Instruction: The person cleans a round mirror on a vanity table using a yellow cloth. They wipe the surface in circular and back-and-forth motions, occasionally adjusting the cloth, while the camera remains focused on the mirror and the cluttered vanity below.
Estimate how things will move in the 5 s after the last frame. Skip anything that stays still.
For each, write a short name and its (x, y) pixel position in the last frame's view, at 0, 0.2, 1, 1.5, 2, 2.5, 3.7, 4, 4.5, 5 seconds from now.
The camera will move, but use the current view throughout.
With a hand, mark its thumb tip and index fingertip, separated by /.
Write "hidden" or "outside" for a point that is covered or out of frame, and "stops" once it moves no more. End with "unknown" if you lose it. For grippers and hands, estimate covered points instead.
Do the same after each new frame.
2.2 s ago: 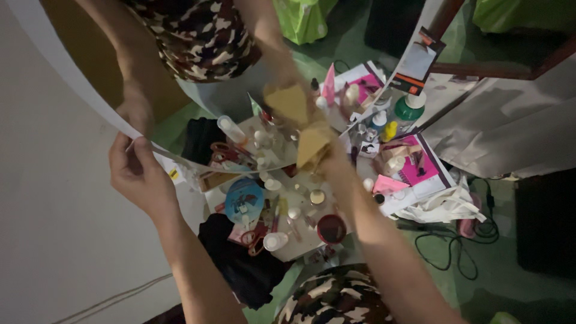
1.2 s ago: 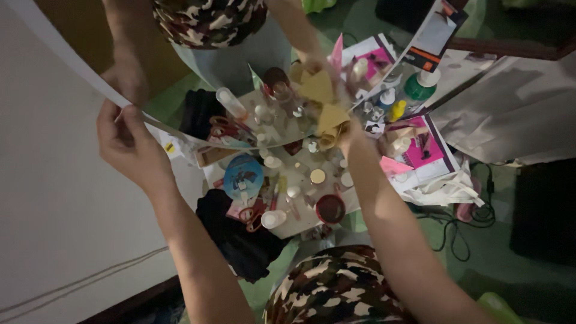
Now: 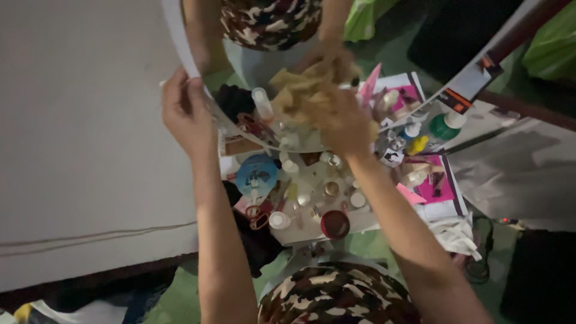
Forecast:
yellow cloth: (311, 106) (346, 38) (297, 132) (304, 136) (357, 135) (397, 136) (397, 153) (347, 154) (337, 151) (370, 141)
left hand: (194, 81)/(188, 67) (189, 78)/(186, 66) (188, 79)/(182, 61) (188, 79)/(181, 61) (192, 80)/(182, 63) (332, 155)/(334, 143) (326, 161)/(325, 149) (296, 183)/(294, 169) (288, 194)/(289, 180) (296, 189)/(300, 179)
right hand: (317, 101)/(316, 81) (352, 39)/(375, 11) (275, 147)/(253, 141) (280, 155)/(259, 151) (341, 150)/(323, 140) (385, 144)/(374, 136) (393, 131)/(384, 129) (351, 137)/(344, 136) (341, 134)/(335, 133) (372, 121)/(366, 121)

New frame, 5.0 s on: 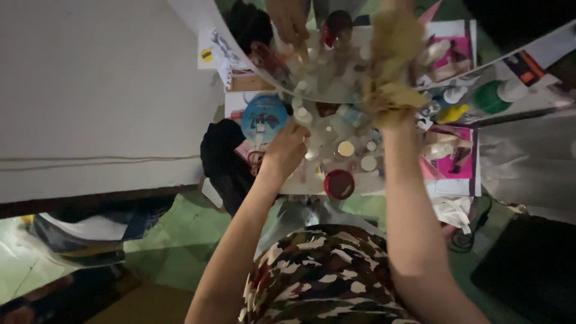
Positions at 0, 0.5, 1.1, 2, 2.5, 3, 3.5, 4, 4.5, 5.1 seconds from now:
yellow cloth: (394, 103) (412, 106) (383, 116) (422, 103) (426, 88) (453, 45) (293, 56) (427, 92) (458, 127) (449, 177)
left hand: (301, 144)/(308, 134) (314, 142)/(322, 135) (324, 147)/(329, 135) (319, 133)/(316, 117) (287, 111)/(282, 100) (272, 102)/(266, 90) (247, 115)/(242, 103) (387, 162)/(368, 83) (457, 188)/(425, 82) (427, 131)/(449, 143)
right hand: (404, 79)/(395, 78) (423, 78)/(414, 76) (394, 91)/(387, 91) (443, 80)/(434, 82) (461, 79)/(443, 61) (423, 67)/(462, 49) (310, 72)/(288, 43) (388, 143)/(448, 65) (458, 157)/(494, 110) (570, 246)/(552, 136)

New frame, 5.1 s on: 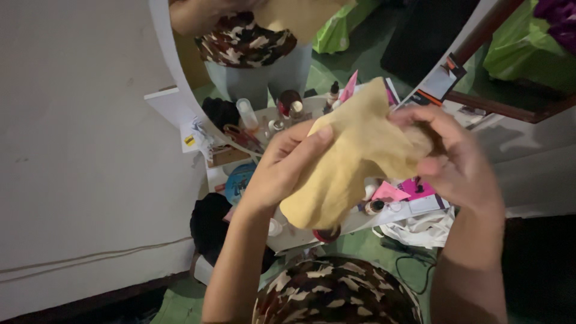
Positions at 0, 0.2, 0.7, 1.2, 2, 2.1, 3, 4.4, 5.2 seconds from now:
yellow cloth: (351, 157) (342, 172) (395, 165) (398, 159) (357, 155) (375, 175) (389, 173) (388, 159) (410, 145)
left hand: (324, 133)/(345, 139) (345, 163)/(351, 138) (361, 208)/(363, 114) (353, 174)/(373, 155) (341, 59)/(333, 43) (338, 84)/(331, 57) (311, 152)/(316, 134) (316, 182)/(306, 117) (322, 166)/(333, 158)
right hand: (421, 172)/(396, 120) (386, 167)/(384, 143) (450, 122)/(413, 127) (405, 188)/(413, 130) (365, 182)/(367, 142) (380, 188)/(377, 145) (436, 130)/(388, 127) (503, 154)/(452, 120) (458, 137)/(452, 95)

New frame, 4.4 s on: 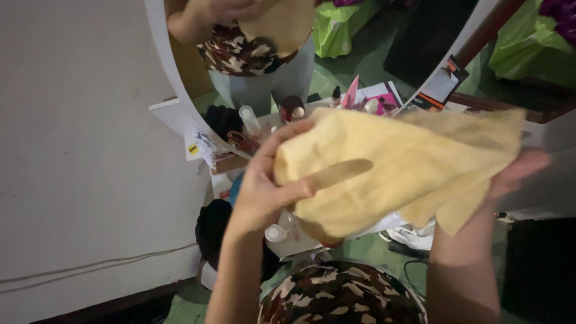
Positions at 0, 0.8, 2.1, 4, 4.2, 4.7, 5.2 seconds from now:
yellow cloth: (392, 167) (414, 152) (378, 185) (354, 42) (430, 3) outside outside
left hand: (317, 191)/(307, 125) (324, 174)/(335, 166) (347, 157)/(319, 108) (180, 87)/(177, 69) (180, 87)/(178, 69) (180, 88)/(179, 72) (182, 89)/(181, 73)
right hand: (512, 161)/(458, 125) (464, 143)/(457, 100) (401, 171)/(372, 150) (321, 59)/(331, 33) (393, 9)/outside outside outside

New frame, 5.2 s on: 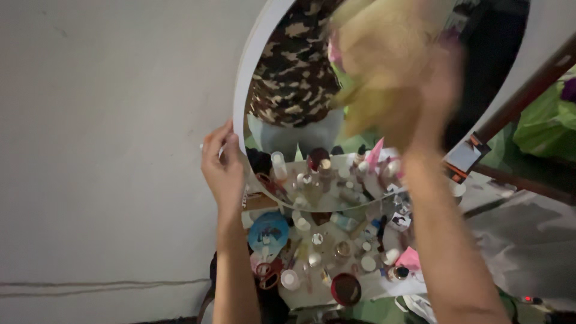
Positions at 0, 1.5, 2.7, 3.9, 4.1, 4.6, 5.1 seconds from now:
yellow cloth: (400, 72) (301, 129) (361, 137) (437, 194) (471, 172) (406, 141) (384, 143)
left hand: (231, 135)/(232, 122) (231, 134)/(231, 120) (228, 136)/(226, 123) (220, 135)/(216, 121) (223, 134)/(217, 120) (229, 138)/(227, 123) (227, 137)/(226, 123)
right hand: (385, 74)/(408, 36) (280, 139)/(275, 111) (345, 145)/(357, 123) (473, 165)/(439, 143) (517, 162)/(495, 139) (389, 141)/(425, 128) (364, 160)/(385, 136)

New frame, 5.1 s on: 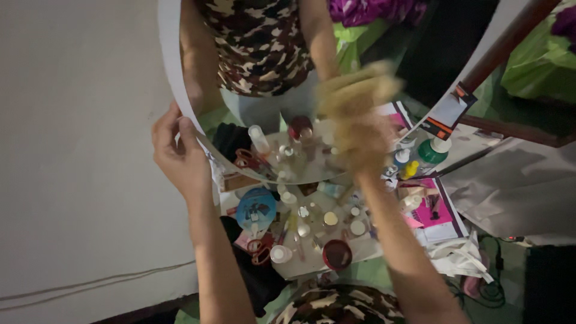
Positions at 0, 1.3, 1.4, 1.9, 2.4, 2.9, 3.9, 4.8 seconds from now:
yellow cloth: (358, 108) (334, 63) (349, 36) (316, 78) (248, 92) (293, 136) (379, 109) (366, 133)
left hand: (185, 121)/(180, 105) (182, 122)/(180, 108) (181, 122)/(179, 107) (180, 121)/(178, 106) (187, 122)/(185, 107) (183, 123)/(180, 106) (186, 120)/(178, 105) (176, 117)/(167, 101)
right hand: (339, 129)/(358, 100) (292, 57)/(272, 28) (293, 31)/outside (282, 99)/(263, 86) (235, 105)/(208, 107) (300, 127)/(285, 119) (359, 130)/(362, 120) (390, 122)/(384, 113)

